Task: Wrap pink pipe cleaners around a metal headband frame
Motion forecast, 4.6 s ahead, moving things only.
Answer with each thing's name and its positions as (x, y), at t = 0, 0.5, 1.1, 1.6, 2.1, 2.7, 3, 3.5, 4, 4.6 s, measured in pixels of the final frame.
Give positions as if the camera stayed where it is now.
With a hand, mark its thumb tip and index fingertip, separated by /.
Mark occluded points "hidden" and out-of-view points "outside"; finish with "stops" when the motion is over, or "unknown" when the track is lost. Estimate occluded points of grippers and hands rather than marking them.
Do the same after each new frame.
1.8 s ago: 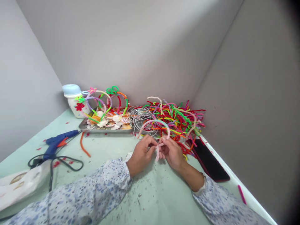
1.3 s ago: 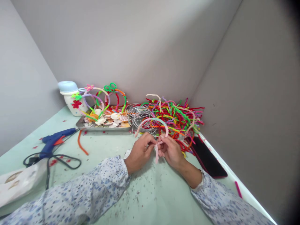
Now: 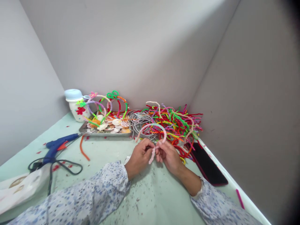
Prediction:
pastel wrapped metal headband: (157, 125) (157, 122) (157, 123) (158, 121) (161, 118) (162, 118) (160, 126) (160, 123) (160, 119) (159, 116)
left hand: (154, 148)/(155, 151) (154, 148)/(157, 147) (153, 147)/(157, 149) (154, 148)/(159, 148) (152, 146)/(155, 141) (155, 143)/(154, 148) (154, 145)/(153, 151) (153, 145)/(151, 151) (155, 145)/(154, 151) (156, 145)/(154, 151)

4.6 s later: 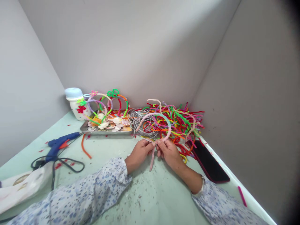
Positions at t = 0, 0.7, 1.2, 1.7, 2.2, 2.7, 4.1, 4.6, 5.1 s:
pastel wrapped metal headband: (160, 114) (161, 114) (160, 117) (159, 119) (160, 122) (158, 123) (157, 125) stops
pink pipe cleaner: (153, 154) (154, 155) (156, 155) (156, 155) (161, 156) (158, 157) (159, 156) stops
left hand: (157, 143)/(155, 149) (158, 144)/(157, 150) (155, 140)/(154, 150) (158, 142)/(156, 151) (151, 138)/(152, 146) (155, 143)/(155, 147) (157, 144)/(156, 150) stops

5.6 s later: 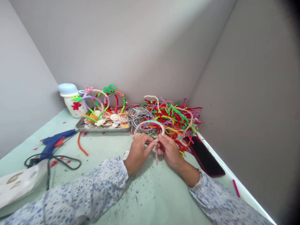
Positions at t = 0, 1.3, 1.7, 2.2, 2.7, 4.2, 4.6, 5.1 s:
pink pipe cleaner: (157, 150) (155, 148) (155, 148) (155, 149) (154, 148) (154, 146) (153, 145) (155, 141)

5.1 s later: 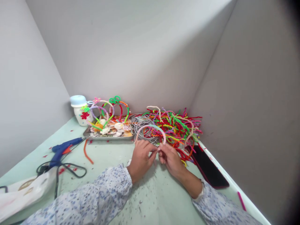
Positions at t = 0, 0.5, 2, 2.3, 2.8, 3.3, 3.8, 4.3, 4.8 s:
pastel wrapped metal headband: (156, 127) (157, 123) (162, 120) (161, 121) (159, 124) (158, 124) (158, 124) (157, 126) (157, 129)
pink pipe cleaner: (158, 151) (159, 149) (154, 147) (154, 148) (153, 147) (152, 144) stops
left hand: (158, 151)/(158, 152) (156, 150)/(158, 151) (156, 148)/(156, 151) (155, 151)/(155, 155) (152, 153)/(153, 157) (153, 153)/(155, 157) (155, 152)/(156, 157) (154, 151)/(155, 155) (155, 150)/(155, 154)
right hand: (161, 144)/(159, 151) (162, 144)/(159, 150) (160, 146)/(158, 148) (159, 148)/(158, 150) (157, 149)/(156, 153) (158, 149)/(156, 151) (158, 148)/(157, 150) stops

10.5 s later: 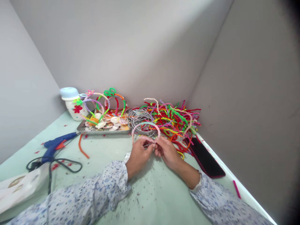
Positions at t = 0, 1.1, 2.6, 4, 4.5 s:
pastel wrapped metal headband: (150, 123) (150, 122) (152, 121) (154, 115) (154, 115)
pink pipe cleaner: (150, 140) (151, 150) (151, 145) (152, 141) (152, 140)

